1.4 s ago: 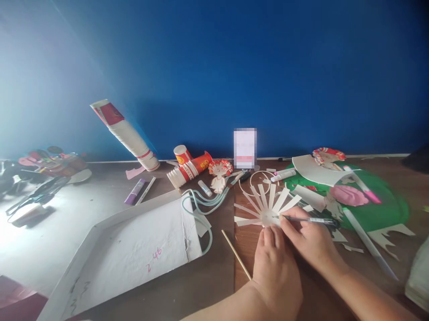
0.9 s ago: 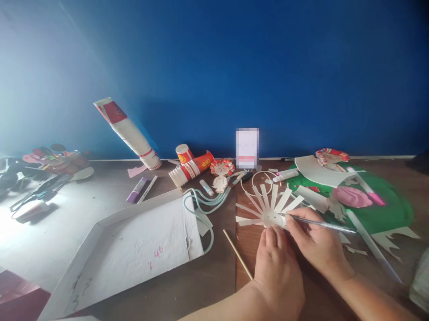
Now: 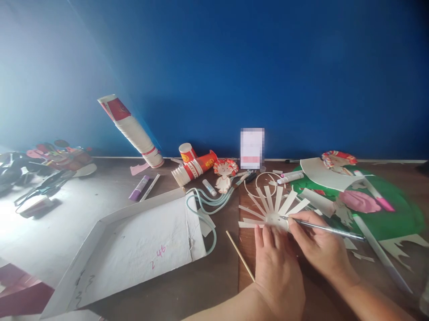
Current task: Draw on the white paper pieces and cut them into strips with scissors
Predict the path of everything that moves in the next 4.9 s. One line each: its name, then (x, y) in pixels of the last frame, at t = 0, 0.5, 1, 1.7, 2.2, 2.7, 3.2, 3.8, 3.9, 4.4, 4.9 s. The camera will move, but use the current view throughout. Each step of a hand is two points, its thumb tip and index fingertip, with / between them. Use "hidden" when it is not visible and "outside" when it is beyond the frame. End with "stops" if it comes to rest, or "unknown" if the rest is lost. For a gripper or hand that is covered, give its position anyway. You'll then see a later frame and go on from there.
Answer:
black pen: (325, 228) (313, 228) (313, 226) (309, 226) stops
left hand: (296, 257)/(287, 229) (298, 263)/(289, 232) (297, 264)/(291, 234) (296, 266)/(291, 236) stops
right hand: (291, 220)/(291, 222) (284, 222)/(283, 224) stops

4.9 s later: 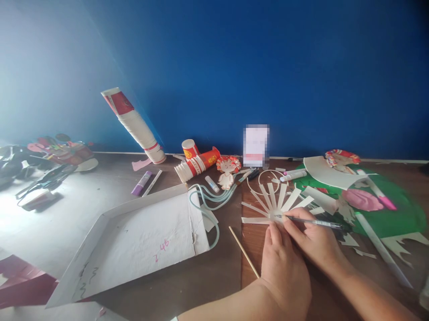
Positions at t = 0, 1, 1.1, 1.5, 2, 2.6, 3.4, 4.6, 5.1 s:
black pen: (310, 221) (310, 221) (310, 222) (310, 222) (310, 221) (310, 221) (311, 221) (346, 234) (332, 223)
right hand: (285, 217)/(285, 219) (285, 218)/(283, 219) (284, 217)/(284, 220) (284, 218)/(284, 220) (285, 218)/(284, 219) (284, 218)/(284, 219) (285, 217)/(285, 218) (302, 217)/(302, 213) (305, 205)/(315, 195)

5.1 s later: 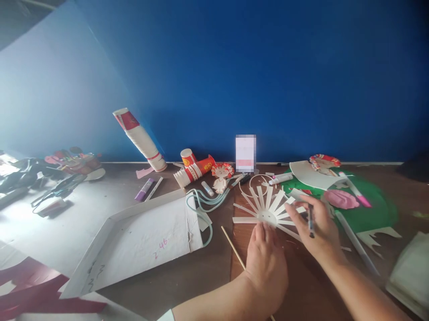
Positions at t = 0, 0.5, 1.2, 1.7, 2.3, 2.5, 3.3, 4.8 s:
black pen: (310, 219) (307, 225) (309, 225) (320, 243) (299, 249) (301, 243) (299, 239) (298, 239)
left hand: (280, 253)/(274, 231) (278, 249)/(274, 243) (270, 247)/(267, 235) (274, 245)/(270, 231) (285, 253)/(277, 231) (282, 252)/(274, 230) stops
right hand: (287, 205)/(297, 196) (287, 208)/(291, 203) (288, 206)/(291, 201) (288, 218)/(275, 204) (279, 231)/(276, 227) (277, 229)/(275, 230) (273, 224)/(274, 227) (274, 225)/(272, 227)

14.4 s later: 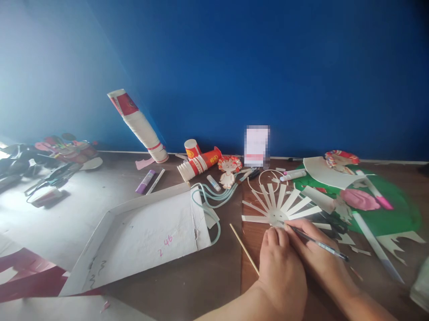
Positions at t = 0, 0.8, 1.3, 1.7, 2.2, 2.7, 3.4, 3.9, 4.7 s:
black pen: (315, 241) (325, 245) (325, 245) (324, 245) (322, 246) (319, 245) (317, 245) stops
left hand: (294, 257)/(285, 233) (294, 256)/(289, 229) (296, 255)/(288, 229) (294, 251)/(288, 228) (294, 247)/(287, 227) (295, 249)/(287, 229) (295, 252)/(286, 229) stops

